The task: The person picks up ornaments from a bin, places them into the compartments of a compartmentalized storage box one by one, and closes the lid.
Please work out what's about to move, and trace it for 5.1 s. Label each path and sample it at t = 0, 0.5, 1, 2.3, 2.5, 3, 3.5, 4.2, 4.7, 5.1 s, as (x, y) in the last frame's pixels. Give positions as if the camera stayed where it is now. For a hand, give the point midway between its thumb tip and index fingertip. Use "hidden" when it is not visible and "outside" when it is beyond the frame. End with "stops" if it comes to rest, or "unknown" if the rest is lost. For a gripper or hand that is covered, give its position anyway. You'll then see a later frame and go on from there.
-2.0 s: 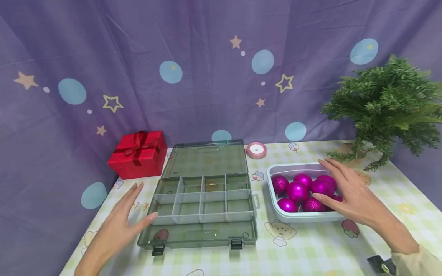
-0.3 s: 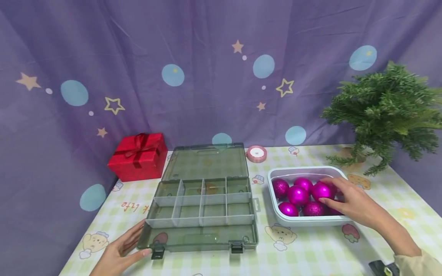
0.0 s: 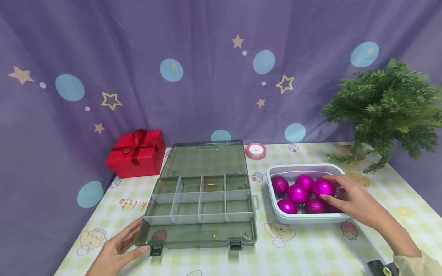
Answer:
shiny magenta ball ornament: (323, 189) (323, 187) (311, 178) (260, 172) (253, 173) (241, 176) (239, 181) (238, 187) stops
right hand: (315, 188) (318, 184) (307, 176) (255, 169) (247, 170) (236, 174) (234, 175) (258, 169) (288, 174) (294, 184)

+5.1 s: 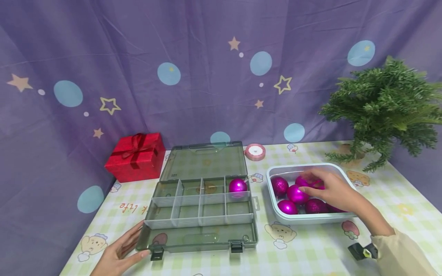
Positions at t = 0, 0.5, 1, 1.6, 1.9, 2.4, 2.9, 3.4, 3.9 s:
shiny magenta ball ornament: (298, 194) (298, 194) (297, 193) (296, 192) (298, 189) (293, 179) (276, 170) (255, 167) (234, 171)
right hand: (293, 184) (292, 192) (291, 195) (291, 193) (292, 188) (288, 178) (272, 170) (251, 166) (229, 170)

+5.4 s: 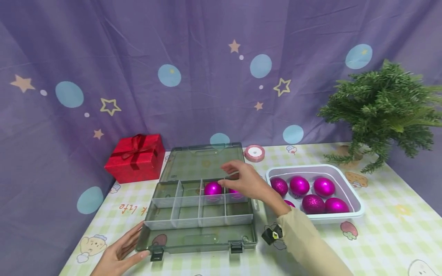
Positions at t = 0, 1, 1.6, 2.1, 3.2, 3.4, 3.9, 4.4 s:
glittery magenta ball ornament: (278, 186) (278, 186) (278, 186) (278, 186) (280, 185) (281, 183) (283, 174) (275, 171)
right hand: (214, 175) (270, 172) (274, 178) (273, 182) (273, 185) (275, 182) (278, 173) (269, 170)

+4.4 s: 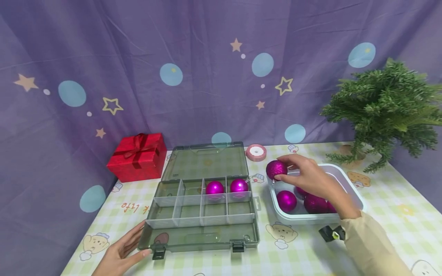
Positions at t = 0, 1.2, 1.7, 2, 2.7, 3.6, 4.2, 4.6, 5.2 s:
glittery magenta ball ornament: (276, 170) (231, 171) (218, 171) (210, 174) (197, 176) (193, 190) stops
right hand: (271, 169) (225, 170) (211, 171) (203, 173) (190, 175) (192, 175) (217, 167) (236, 166) (265, 169)

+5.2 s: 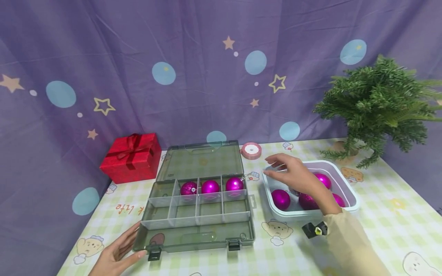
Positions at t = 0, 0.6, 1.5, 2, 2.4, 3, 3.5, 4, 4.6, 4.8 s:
shiny magenta ball ornament: (280, 199) (280, 199) (281, 198) (282, 192) (282, 185) (277, 177) (263, 173) (245, 171) (222, 171) (218, 172)
right hand: (260, 167) (271, 186) (272, 197) (275, 190) (277, 184) (271, 176) (257, 172) (240, 168) (217, 170) (211, 171)

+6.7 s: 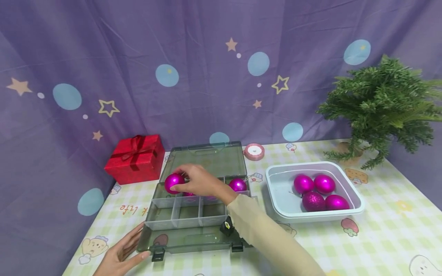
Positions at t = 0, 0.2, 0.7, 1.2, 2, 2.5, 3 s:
shiny magenta ball ornament: (174, 183) (172, 184) (167, 183) (166, 194) stops
right hand: (167, 182) (164, 183) (159, 183) (158, 181) (186, 168) (220, 160) (252, 161)

